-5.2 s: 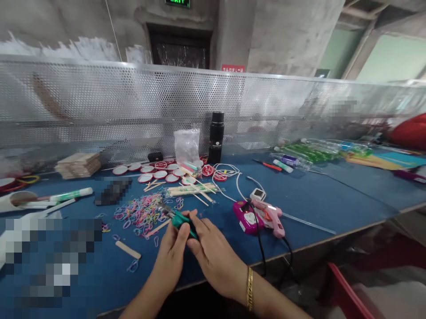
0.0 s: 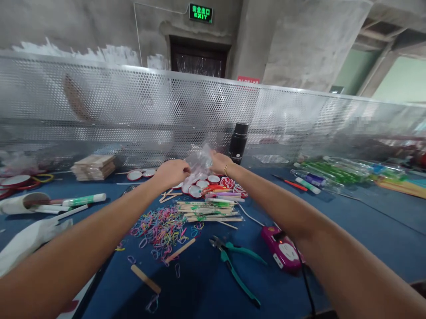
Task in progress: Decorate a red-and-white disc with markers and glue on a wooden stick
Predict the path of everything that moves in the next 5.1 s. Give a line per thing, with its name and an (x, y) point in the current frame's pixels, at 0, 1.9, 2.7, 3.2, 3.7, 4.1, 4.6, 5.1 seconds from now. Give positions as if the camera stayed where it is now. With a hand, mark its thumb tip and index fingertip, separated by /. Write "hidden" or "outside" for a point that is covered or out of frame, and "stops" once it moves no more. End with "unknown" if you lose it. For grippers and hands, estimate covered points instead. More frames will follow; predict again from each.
clear plastic bag: (199, 165) (219, 151) (232, 140) (212, 151) (217, 156) stops
bundle of wrapped wooden sticks: (210, 211) (210, 211) (210, 211) (210, 211) (210, 211) (210, 211) (224, 209) (222, 204)
left hand: (188, 174)/(189, 174) (211, 159)/(223, 137) (209, 162)/(219, 148) (179, 177)/(185, 173) (173, 230)/(168, 206) (196, 238)/(193, 220) (208, 222)/(205, 208) (203, 211)/(207, 206)
right hand: (205, 169)/(204, 160) (222, 139)/(218, 139) (247, 141)/(235, 142) (208, 165)/(210, 162) (213, 188)/(215, 188) (235, 285)/(226, 245) (239, 256)/(240, 240) (243, 204)/(244, 202)

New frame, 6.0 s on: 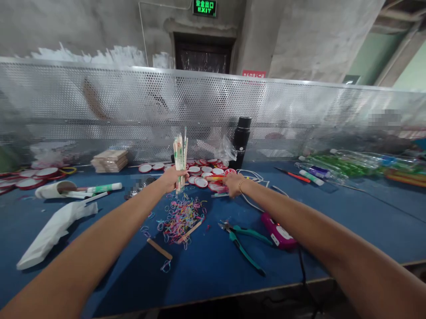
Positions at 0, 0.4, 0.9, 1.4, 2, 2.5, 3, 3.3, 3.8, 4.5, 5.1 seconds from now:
bundle of wrapped wooden sticks: (180, 161) (180, 164) (179, 165) (176, 163) (179, 162) (185, 167) (189, 173) (180, 181) stops
bunch of colored markers: (221, 186) (235, 200) stops
red ribbon loop: hidden (219, 177) (215, 181) (217, 172) (214, 160) (212, 151) (208, 163) stops
wooden popsicle stick: (190, 231) (190, 231) (190, 231) (190, 231) (190, 231) (190, 231) (190, 231) (190, 231) (187, 237) (206, 219) (219, 223)
left hand: (191, 173)/(186, 170) (188, 174)/(182, 172) (188, 176)/(181, 174) (184, 175)/(179, 172) (184, 176)/(179, 175) (179, 180)/(178, 177) (187, 179)/(188, 171) (158, 229)/(164, 222) (163, 250)/(162, 252) (190, 226)/(173, 205) (198, 215)/(184, 199)
right hand: (233, 199)/(225, 186) (221, 171)/(216, 171) (220, 184)/(218, 185) (216, 163)/(216, 163) (215, 186)/(209, 185) (215, 143)/(217, 138) (227, 205)/(223, 202) (233, 253)/(233, 248) (195, 230)/(195, 232) (213, 218)/(211, 219) (228, 232)/(219, 226)

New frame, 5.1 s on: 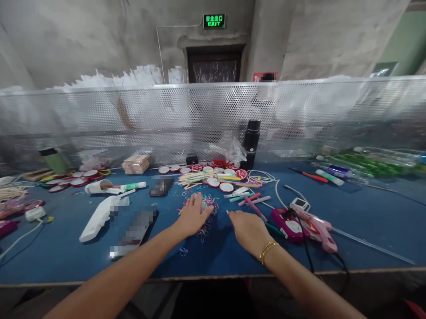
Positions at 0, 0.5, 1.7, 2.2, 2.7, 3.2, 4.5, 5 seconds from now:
wooden popsicle stick: (229, 214) (229, 220) (234, 224) stops
red-and-white disc: (213, 182) (213, 182) hidden (183, 204) (176, 196) (184, 205) stops
left hand: (211, 206)/(198, 194) (214, 206)/(216, 195) unknown
right hand: (237, 222)/(229, 217) (229, 220)/(225, 212) (221, 184)/(221, 187) (207, 214)/(203, 210) (191, 243)/(182, 234) (211, 208)/(209, 207) (221, 193)/(218, 189) (209, 209)/(207, 209)

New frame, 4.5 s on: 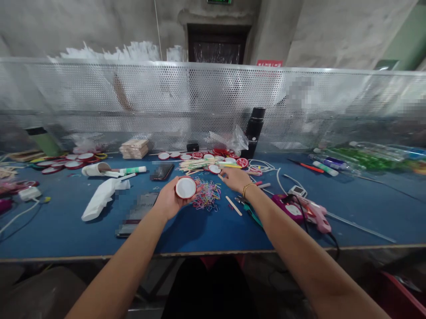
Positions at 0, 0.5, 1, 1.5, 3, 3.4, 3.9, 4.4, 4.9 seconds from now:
red-and-white disc: (186, 188) (186, 189) (186, 189) (200, 198) (202, 195) (200, 191) (206, 199) (198, 198) (200, 196)
left hand: (181, 176)/(191, 176) (180, 174)/(194, 175) (177, 174)/(193, 177) (209, 195)/(205, 191) (206, 191)/(206, 191) (203, 190)/(204, 189) (210, 192)/(210, 189) (205, 191)/(203, 191) (206, 192)/(204, 190)
right hand: (224, 178)/(221, 174) (212, 193)/(210, 193) (213, 192)/(211, 192) (211, 198)/(209, 199) (213, 191)/(212, 189) (212, 189)/(211, 189) (208, 186)/(211, 187) (215, 187)/(217, 190) (213, 181)/(210, 165)

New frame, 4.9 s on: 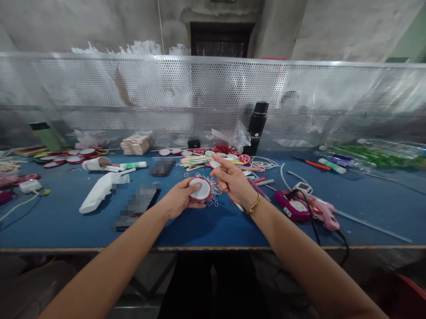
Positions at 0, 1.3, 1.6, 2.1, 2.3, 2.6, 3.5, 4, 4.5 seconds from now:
red-and-white disc: (199, 189) (187, 175) (184, 172) (192, 181) (191, 181) (193, 183) (194, 184) stops
left hand: (205, 184)/(204, 183) (193, 174)/(188, 170) (191, 172)/(185, 167) (198, 181)/(194, 169) (197, 182)/(193, 171) (198, 183)/(194, 172) (200, 185)/(195, 175) stops
right hand: (213, 173)/(210, 157) (198, 189)/(202, 186) (206, 180)/(211, 178) (202, 182)/(200, 174) (201, 190)/(197, 173) (200, 192)/(197, 175) (201, 192)/(197, 175) (202, 195)/(199, 178) (202, 196)/(200, 179)

